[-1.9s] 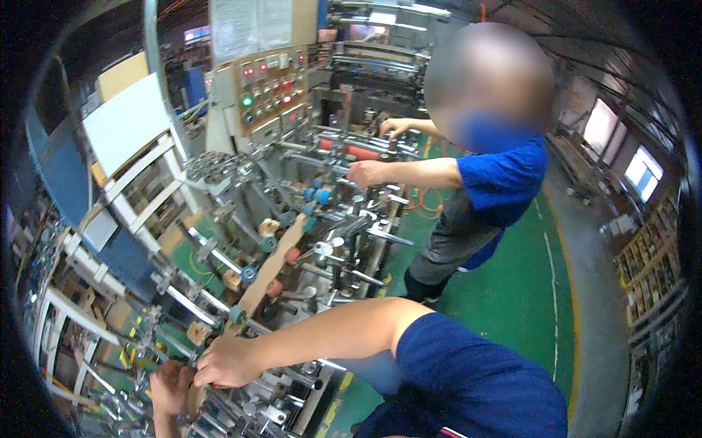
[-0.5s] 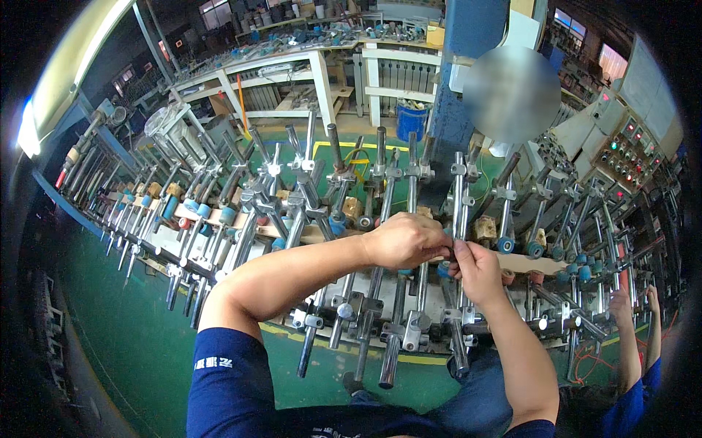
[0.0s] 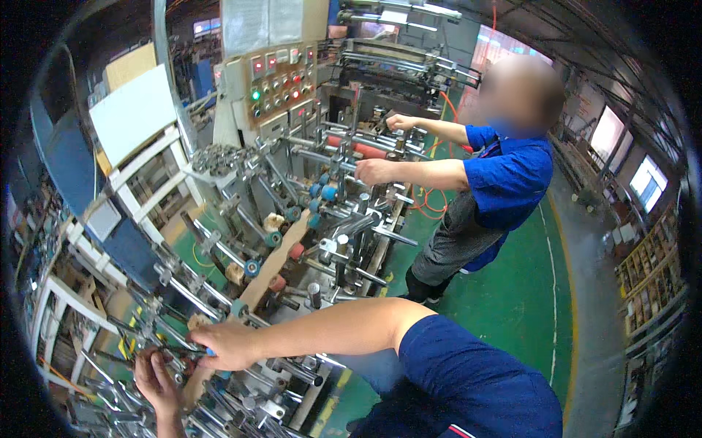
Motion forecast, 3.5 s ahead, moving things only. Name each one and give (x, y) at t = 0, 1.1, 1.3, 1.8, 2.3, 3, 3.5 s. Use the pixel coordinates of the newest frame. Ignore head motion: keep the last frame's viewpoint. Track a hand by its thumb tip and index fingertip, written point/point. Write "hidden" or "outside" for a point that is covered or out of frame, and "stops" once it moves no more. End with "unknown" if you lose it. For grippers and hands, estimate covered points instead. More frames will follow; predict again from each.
L-shaped metal hex key: (181, 350) (177, 346) (174, 310) (183, 374) (162, 315) (192, 373) (163, 325)
left hand: (153, 354)/(156, 351) (173, 356)/(173, 353) (180, 361)/(178, 359) (152, 359)/(154, 350) (174, 366)/(165, 352) (153, 359)/(159, 348) (174, 360)/(170, 354)
right hand: (204, 363)/(198, 340) (195, 356)/(193, 370) (193, 344)/(182, 348) (214, 390)/(208, 382) (189, 358)/(176, 352) (204, 369)/(198, 365) (197, 357)/(179, 352)

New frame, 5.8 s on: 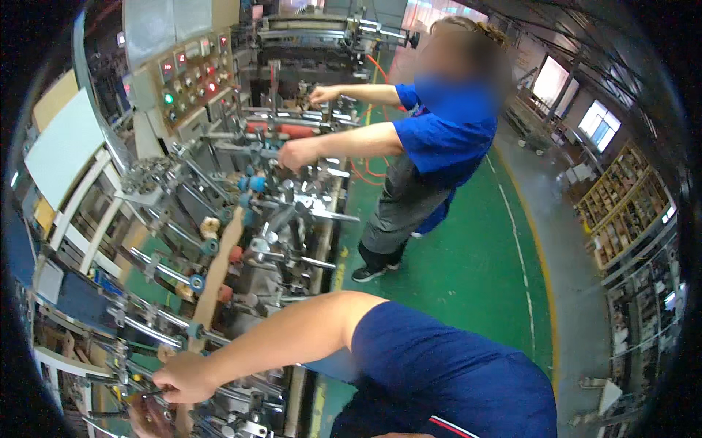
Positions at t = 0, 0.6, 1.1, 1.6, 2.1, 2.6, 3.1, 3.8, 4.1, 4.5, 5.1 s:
L-shaped metal hex key: (150, 392) (162, 387) (172, 382) (190, 396) (166, 384) (159, 381) (159, 381) (160, 383) (164, 379) (163, 385) (167, 389)
left hand: (163, 403)/(140, 389) (136, 405)/(130, 398) (179, 409)/(172, 398) (195, 416)/(181, 396) (194, 414)/(176, 395) (184, 414)/(164, 400) (180, 412)/(166, 403) (180, 413)/(174, 404) (182, 412)/(177, 403) (181, 413)/(172, 403) (174, 409)/(171, 402)
right hand: (170, 400)/(169, 389) (173, 398)/(173, 387) (167, 370)/(175, 363) (173, 384)/(187, 378) (157, 374)/(176, 366) (147, 355)/(167, 355) (151, 363)/(169, 357) (151, 367)/(167, 360) (154, 365)/(169, 358) (152, 366)/(164, 359) (160, 382)/(166, 372)

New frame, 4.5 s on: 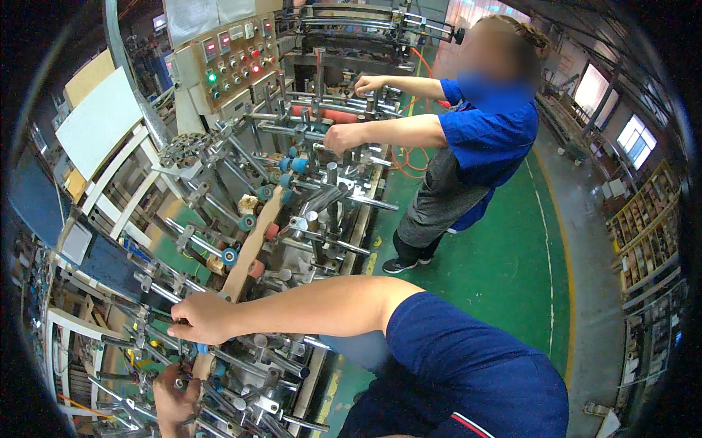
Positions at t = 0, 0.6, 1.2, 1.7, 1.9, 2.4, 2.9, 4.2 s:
L-shaped metal hex key: (181, 353) (184, 356) (179, 347) (172, 342) (164, 352) (168, 342) stops
left hand: (194, 382)/(187, 371) (188, 377)/(186, 371) (175, 365)/(169, 364) (168, 369)/(163, 364) (166, 371)/(160, 368) (169, 367)/(163, 365) stops
right hand: (172, 333)/(187, 327) (178, 349)/(187, 340) (192, 341)/(187, 332) (181, 329)/(172, 325) (175, 328)/(165, 323) (180, 322)/(176, 315) (182, 318)/(179, 310) (183, 327)/(175, 315)

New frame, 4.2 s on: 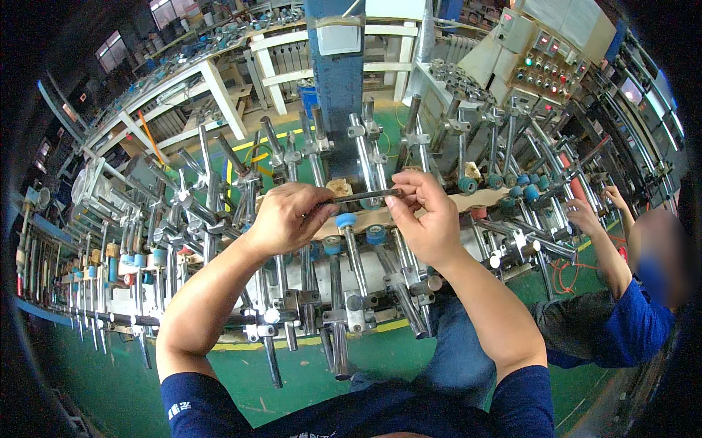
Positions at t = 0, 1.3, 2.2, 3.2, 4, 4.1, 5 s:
L-shaped metal hex key: (360, 197) (358, 201) (359, 200) (361, 189) (349, 208) (347, 209) (336, 206)
left hand: (331, 210)/(329, 199) (333, 217)/(328, 201) (335, 218)/(329, 206) (329, 208)/(326, 199) (326, 209)/(320, 205) (325, 209)/(319, 207) (306, 202)/(300, 206)
right hand: (389, 201)/(395, 186) (375, 209)/(386, 209) (381, 209)/(386, 202) (384, 204)/(384, 198) (372, 220)/(377, 225) (370, 222)/(376, 226) (360, 221)/(369, 224)

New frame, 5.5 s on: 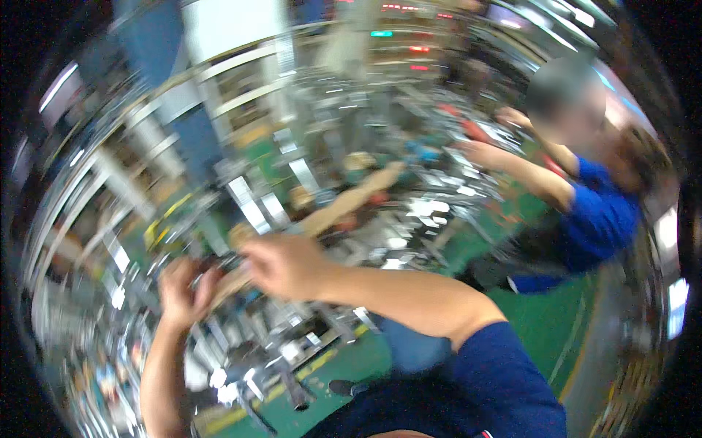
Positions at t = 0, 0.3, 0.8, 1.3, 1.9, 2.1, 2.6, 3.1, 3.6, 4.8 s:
L-shaped metal hex key: (225, 260) (239, 263) (251, 269) (241, 275) (261, 285) (268, 287) (284, 294) (267, 274) (265, 274) (263, 267)
left hand: (212, 270)/(206, 269) (221, 265)/(213, 260) (238, 278)/(233, 267) (212, 275)/(211, 269) (208, 273)/(207, 270) (212, 271)/(210, 265) (218, 269)/(215, 260) stops
right hand: (253, 264)/(253, 254) (255, 279)/(256, 266) (256, 288)/(262, 275) (247, 284)/(254, 275) (273, 289)/(274, 283) (274, 276)/(280, 270) (278, 278)/(290, 272) (277, 287)/(287, 282) (273, 281)/(281, 276) (268, 274)/(277, 269)

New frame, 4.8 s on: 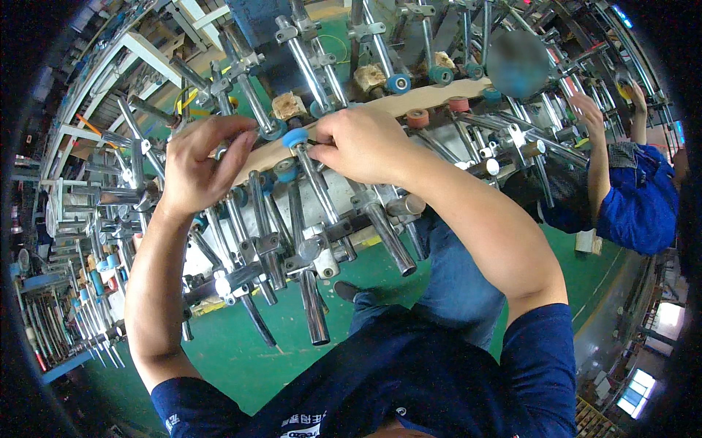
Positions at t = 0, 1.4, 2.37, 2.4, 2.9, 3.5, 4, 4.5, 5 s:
L-shaped metal hex key: (311, 142) (307, 149) (305, 156) (305, 156) (295, 159) (282, 164) (294, 136) (285, 112) (274, 110)
left hand: (248, 135)/(248, 125) (286, 183)/(288, 136) (281, 174)/(277, 163) (283, 172)/(278, 160) (267, 171)/(267, 160) (267, 179)/(273, 165) (261, 151)/(258, 138) (254, 137)/(247, 126) (242, 130)/(232, 121)
right hand: (317, 153)/(329, 148) (320, 135)/(339, 134) (141, 325)/(141, 275) (141, 332)/(136, 283) (275, 164)/(281, 140) (297, 184)/(303, 168) (319, 146)/(326, 135) (321, 106)/(334, 109) (317, 109)/(338, 117)

